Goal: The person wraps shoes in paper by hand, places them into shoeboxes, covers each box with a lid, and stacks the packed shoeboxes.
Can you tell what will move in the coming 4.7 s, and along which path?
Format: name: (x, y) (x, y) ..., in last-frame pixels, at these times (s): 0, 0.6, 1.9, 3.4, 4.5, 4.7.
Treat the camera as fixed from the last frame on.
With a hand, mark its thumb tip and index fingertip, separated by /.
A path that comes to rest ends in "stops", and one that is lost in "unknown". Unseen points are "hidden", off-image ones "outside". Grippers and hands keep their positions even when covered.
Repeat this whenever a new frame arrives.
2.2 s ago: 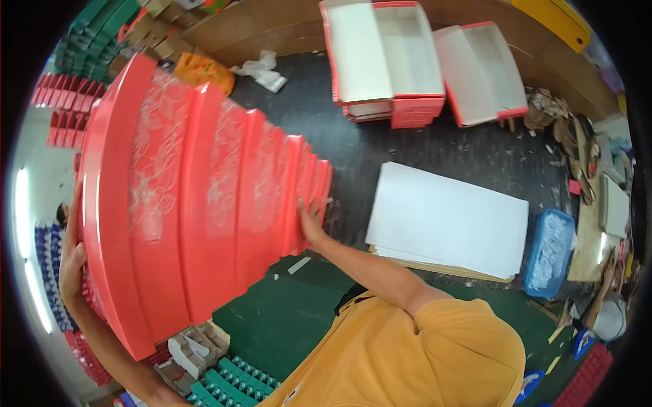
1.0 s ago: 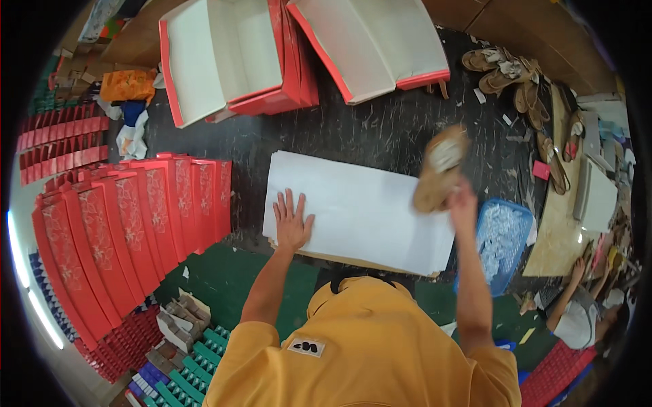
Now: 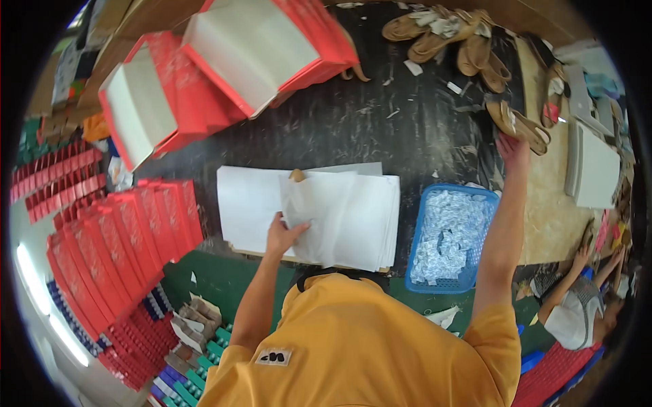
red shoebox: (260, 53) (260, 53) (242, 46) (295, 237) (292, 214) (298, 215)
tan sandal with pink tag: (517, 126) (285, 212) (367, 152) hidden hidden hidden
white wrapping paper sheet: (321, 214) (286, 229) (382, 189) (311, 239) stops
small desiccant packet: hidden hidden hidden (441, 229) (465, 250) (466, 241)
left hand: (306, 226)/(288, 217) (292, 226)/(284, 212) (223, 80)/(221, 86) (292, 232)/(261, 206) (254, 219)/(250, 199) (262, 220)/(256, 197)
right hand: (520, 133)/(510, 129) (303, 239)/(313, 206) (393, 213)/(388, 195) (433, 230)/(445, 217) (468, 245)/(465, 248) (468, 235)/(464, 240)

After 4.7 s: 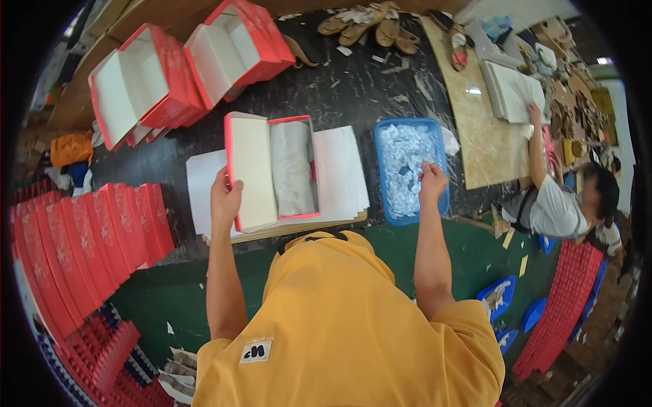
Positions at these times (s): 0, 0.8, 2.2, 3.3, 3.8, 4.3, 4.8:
red shoebox: (273, 171) (284, 162) (172, 218) stops
red shoebox: (232, 53) (232, 53) (232, 53) (232, 53) (232, 53) (232, 53) (248, 162)
tan sandal with pink tag: hidden hidden (436, 55) (262, 173) (244, 178) hidden hidden
white wrapping paper sheet: (339, 173) (339, 173) (277, 172) (269, 192) (255, 190) (285, 141) (342, 104)
left hand: (239, 183)/(232, 166) (309, 191)/(279, 163) (231, 174)/(228, 166) (265, 188)/(257, 187) (252, 183)/(239, 192) (256, 123)/(227, 107) (296, 212)/(309, 188)
right hand: (424, 161)/(422, 167) (316, 150)/(318, 149) (399, 101)/(401, 97) (279, 204)/(284, 182) (270, 218)/(262, 199) (293, 147)/(294, 135) (333, 114)/(354, 92)

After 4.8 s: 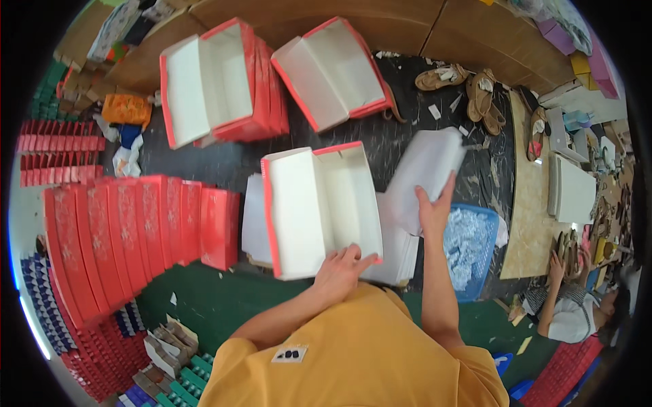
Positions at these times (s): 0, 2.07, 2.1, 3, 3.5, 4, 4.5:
red shoebox: (321, 209) (349, 216) (347, 217) (203, 227) stops
tan sandal: (441, 77) (441, 77) (441, 77) (352, 220) (335, 205) (316, 216) (335, 208)
tan sandal with pink tag: (536, 134) (536, 134) (536, 134) (536, 134) (536, 134) (536, 133) (494, 199)
white wrapping paper sheet: (303, 221) (303, 221) (303, 221) (303, 221) (354, 226) (332, 239) (346, 232)
left hand: (354, 273)/(373, 257) (362, 251)/(355, 219) (363, 251)/(355, 218) (283, 234)/(271, 213) (362, 276)/(375, 257) (318, 241)/(299, 229) (337, 234)/(324, 221)
right hand: (416, 191)/(440, 172) (381, 196)/(378, 191) (389, 188)/(387, 182) (375, 241)/(371, 230) (419, 205)/(421, 198) (521, 150)/(534, 148) (493, 223)/(486, 206)

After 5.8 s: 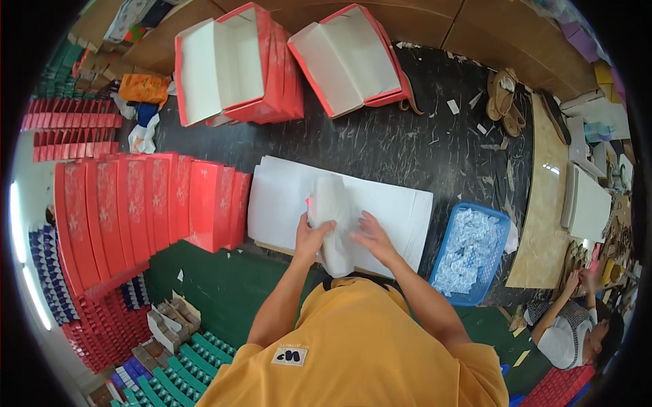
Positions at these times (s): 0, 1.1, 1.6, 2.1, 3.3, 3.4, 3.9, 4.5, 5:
red shoebox: (346, 59) (341, 67) (346, 219) (348, 214) (344, 203) (334, 206) (352, 210) stops
white wrapping paper sheet: (332, 222) (479, 217) (365, 216) (370, 224) (370, 224) (370, 224) (370, 224) hidden hidden
small desiccant packet: hidden hidden hidden hidden (479, 258) (470, 257) (388, 213) hidden hidden
left hand: (334, 220)/(314, 208) (298, 90)/(278, 77) (315, 222)/(305, 202) (371, 244)/(361, 209) (308, 209)/(308, 192) (299, 212)/(297, 196) (332, 225)/(327, 190) (373, 239)/(351, 209) (372, 240)/(352, 208)
right hand: (353, 232)/(360, 216) (462, 227)/(483, 227) (361, 230)/(382, 202) (454, 249)/(464, 242) (479, 254)/(488, 257) (468, 254)/(474, 258) (398, 235)/(406, 222) (380, 195)/(380, 187) (377, 183)/(381, 175)

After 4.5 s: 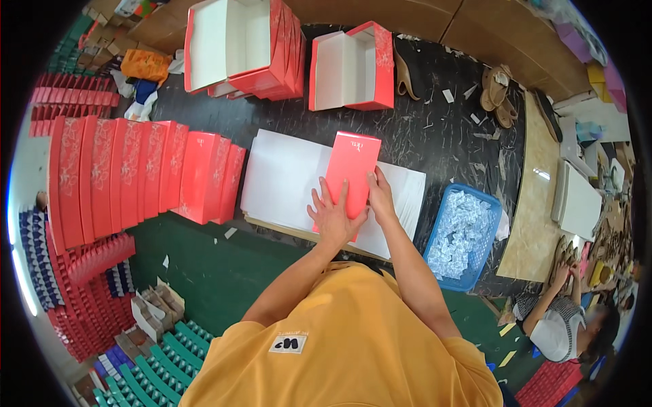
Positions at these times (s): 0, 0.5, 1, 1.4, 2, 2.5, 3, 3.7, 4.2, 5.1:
red shoebox: (349, 183) (346, 180) (345, 177) (345, 175) (347, 177) (343, 178) (177, 178) (182, 177) stops
tan sandal: (406, 73) (406, 73) (406, 73) (406, 73) (406, 73) (406, 73) (447, 126) (333, 171) (313, 191) (332, 182)
tan sandal with pink tag: (547, 114) (547, 114) (547, 114) (547, 114) (547, 114) (547, 114) (547, 114) (547, 114) (547, 114) (512, 153)
white wrapping paper sheet: (295, 183) (295, 183) (295, 183) (295, 183) (295, 183) (295, 183) (295, 183) (318, 182) (315, 220) (351, 213)
left hand: (364, 214)/(342, 182) (362, 215)/(343, 182) (357, 219)/(340, 186) (356, 219)/(337, 186) (359, 220)/(339, 186) (352, 215)/(325, 177) (190, 196)/(172, 173) (327, 227)/(335, 193) (304, 207)/(297, 201) (330, 211)/(320, 199)
right hand: (371, 171)/(371, 164) (369, 158)/(372, 151) (367, 161)/(375, 155) (362, 153)/(373, 146) (359, 158)/(369, 147) (406, 93)/(420, 81) (443, 141)/(448, 134) (354, 225)/(359, 204) (526, 119)/(533, 120) (518, 171)/(513, 163)

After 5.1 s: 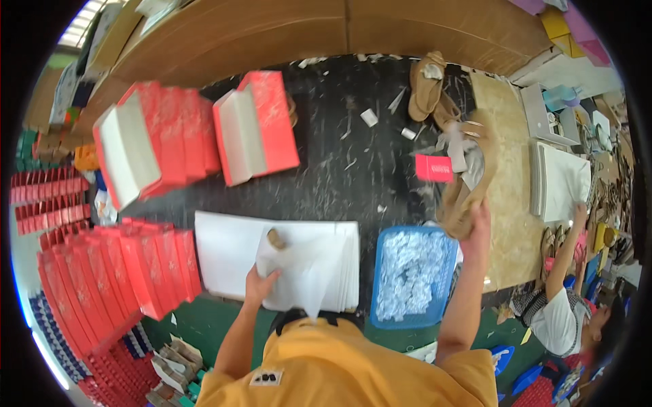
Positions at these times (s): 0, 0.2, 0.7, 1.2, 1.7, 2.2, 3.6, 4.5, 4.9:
red shoebox: (255, 128) (255, 128) (255, 128) (255, 128) (255, 128) (256, 245) (271, 239) (286, 253) (287, 249)
tan sandal: (276, 244) (277, 231) hidden hidden hidden hidden hidden hidden hidden
tan sandal with pink tag: (466, 175) (444, 241) (248, 257) (229, 269) hidden hidden hidden hidden hidden
white wrapping paper sheet: (301, 270) (304, 261) (256, 266) (251, 267) (338, 234) (366, 236) (291, 244) hidden hidden
left hand: (279, 273)/(270, 261) (279, 260)/(268, 245) (260, 264)/(248, 252) (249, 268)/(240, 253) (268, 193)/(246, 172) (284, 297)/(294, 285) (229, 260)/(220, 244) (305, 286)/(290, 259) (304, 283)/(296, 258)
right hand: (474, 198)/(472, 182) (457, 261)/(449, 230) (267, 280)/(278, 253) (262, 314)/(256, 306) (336, 259)/(345, 241) (345, 260)/(384, 244) (438, 276)/(445, 270) (298, 247)/(305, 231) (302, 221)/(316, 207)

